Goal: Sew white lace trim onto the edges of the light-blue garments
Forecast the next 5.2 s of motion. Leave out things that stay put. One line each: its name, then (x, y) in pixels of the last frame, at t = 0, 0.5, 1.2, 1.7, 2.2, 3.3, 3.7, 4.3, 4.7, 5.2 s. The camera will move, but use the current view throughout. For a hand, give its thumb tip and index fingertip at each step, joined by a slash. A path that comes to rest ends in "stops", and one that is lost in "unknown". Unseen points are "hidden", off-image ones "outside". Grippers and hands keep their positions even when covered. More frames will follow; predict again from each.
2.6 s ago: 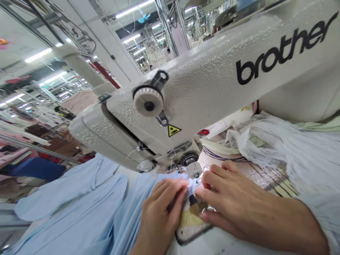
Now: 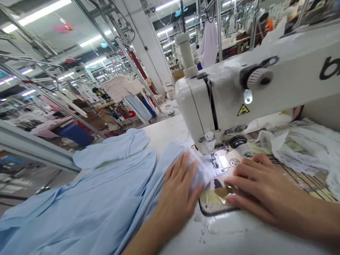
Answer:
light-blue garment with white lace trim: (149, 198) (155, 200) (175, 194) (174, 187) (169, 192) (181, 183) (170, 190) (170, 188) (174, 191) (177, 198)
left hand: (200, 178)/(200, 161) (202, 192)/(203, 173) (215, 195)/(221, 179) (215, 180)/(219, 167) (216, 180)/(220, 167) unknown
right hand: (232, 197)/(233, 190) (237, 215)/(235, 213) (227, 191)/(227, 183) (227, 180)/(225, 172) (227, 176)/(221, 165) (229, 196)/(230, 182) (232, 195)/(228, 183) (232, 197)/(231, 186) (230, 196)/(232, 186) (232, 190)/(239, 187)

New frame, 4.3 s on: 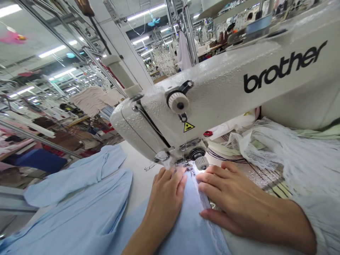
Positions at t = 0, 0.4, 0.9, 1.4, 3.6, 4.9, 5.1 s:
light-blue garment with white lace trim: (137, 220) (141, 222) (145, 230) (139, 235) outside (127, 247) (130, 240)
left hand: (184, 176)/(187, 170) (192, 195)/(197, 179) (193, 167)/(188, 170) (194, 189)/(191, 199) outside/(222, 246) (189, 191)/(187, 200) (190, 185)/(188, 196)
right hand: (203, 213)/(205, 199) (202, 212)/(205, 199) (204, 204)/(213, 198) (205, 196)/(209, 195) outside (218, 188)/(222, 195) (216, 183)/(219, 190)

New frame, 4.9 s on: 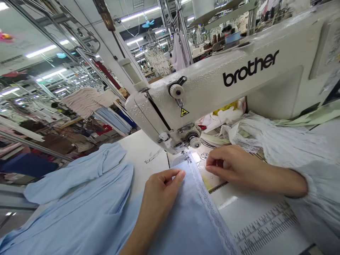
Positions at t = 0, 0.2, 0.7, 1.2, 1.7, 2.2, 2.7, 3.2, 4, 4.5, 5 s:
light-blue garment with white lace trim: (134, 216) (136, 211) (143, 202) (144, 202) (143, 204) (143, 206) (142, 208) (139, 217) (141, 214) (142, 211) (138, 203)
left hand: (185, 172)/(184, 182) (186, 168)/(185, 179) (185, 162)/(187, 167) (184, 161)/(187, 165) (184, 161)/(187, 166) (184, 161)/(188, 165) (184, 161)/(188, 166) (181, 163)/(186, 168) (183, 162)/(187, 167) (184, 161)/(187, 165) (179, 164)/(183, 165)
right hand: (209, 167)/(212, 173) (208, 164)/(210, 169) (194, 153)/(196, 156) (194, 155)/(196, 157) (195, 156)/(194, 157) (191, 158)/(194, 159) (191, 158)/(193, 158) (190, 160)/(191, 160) (190, 160)/(191, 161) (189, 160)/(192, 162) (198, 132)/(198, 140)

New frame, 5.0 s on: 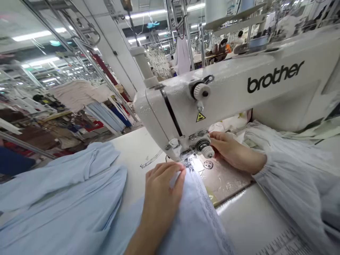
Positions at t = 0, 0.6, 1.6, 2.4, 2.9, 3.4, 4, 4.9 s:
light-blue garment with white lace trim: (133, 220) (138, 215) (139, 213) (139, 211) (137, 218) (140, 212) (136, 201) (136, 205)
left hand: (182, 172)/(186, 174) (191, 178)/(195, 172) (195, 181)/(198, 176) (188, 187)/(195, 176) (186, 196)/(191, 185) (187, 219)/(187, 195) (179, 175)/(178, 167) (182, 183)/(183, 172)
right hand: (203, 138)/(203, 146) (207, 174)/(214, 177) (200, 158)/(203, 160) (197, 185)/(202, 177) (206, 204)/(202, 192) (208, 205)/(205, 192) (205, 203)/(209, 193) (206, 205)/(206, 193)

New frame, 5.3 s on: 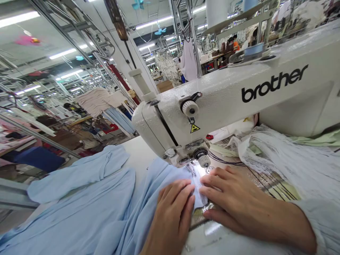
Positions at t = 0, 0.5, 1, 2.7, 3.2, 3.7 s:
light-blue garment with white lace trim: (141, 209) (140, 207) (139, 207) (118, 240) outside outside
left hand: (191, 200)/(198, 189) (188, 192)/(196, 186) (188, 188)/(199, 185) (183, 222)/(184, 201) (171, 222)/(174, 211) (165, 191)/(162, 186)
right hand: (207, 210)/(205, 199) (205, 209)/(204, 198) (206, 205)/(208, 198) (211, 230)/(217, 225) outside (240, 251)/(237, 253)

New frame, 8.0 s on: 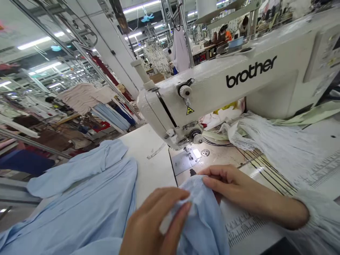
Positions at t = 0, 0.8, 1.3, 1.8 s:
light-blue garment with white lace trim: (194, 220) (198, 214) (191, 216) (194, 210)
right hand: (199, 183)/(193, 186) (203, 185)/(197, 190) (229, 170)/(226, 166) (197, 181)/(193, 186)

